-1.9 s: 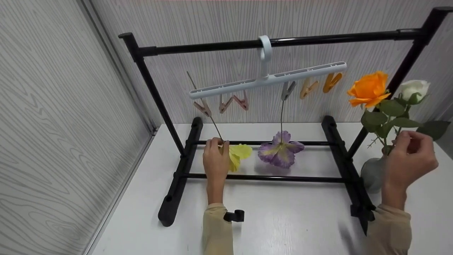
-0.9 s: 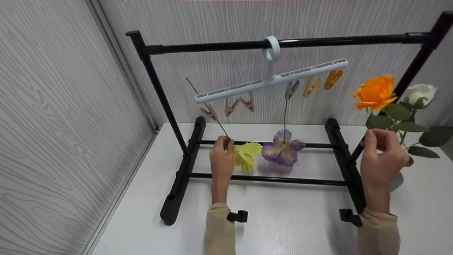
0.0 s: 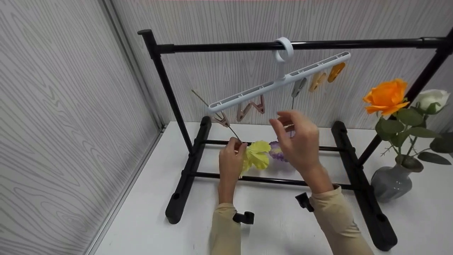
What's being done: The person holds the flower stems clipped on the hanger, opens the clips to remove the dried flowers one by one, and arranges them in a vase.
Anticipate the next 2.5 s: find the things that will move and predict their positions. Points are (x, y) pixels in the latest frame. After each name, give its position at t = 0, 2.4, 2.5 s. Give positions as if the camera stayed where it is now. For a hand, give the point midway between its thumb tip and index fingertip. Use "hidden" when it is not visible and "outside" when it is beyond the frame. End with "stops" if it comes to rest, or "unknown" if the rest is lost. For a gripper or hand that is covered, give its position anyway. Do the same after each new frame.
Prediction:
yellow flower: (255, 154) hidden (253, 180)
right hand: (271, 115) (216, 115) (216, 115)

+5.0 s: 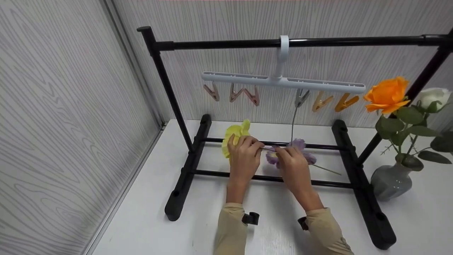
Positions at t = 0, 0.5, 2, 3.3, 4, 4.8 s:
yellow flower: (236, 135) (253, 143) (273, 133) (300, 131) (331, 123) (427, 119)
purple flower: (294, 152) (294, 152) (294, 152) (283, 155) (280, 155) (275, 156)
left hand: (259, 143) (253, 142) (262, 137) (277, 148) unknown
right hand: (274, 149) (284, 147) (310, 138) (340, 130) (368, 129) (409, 137)

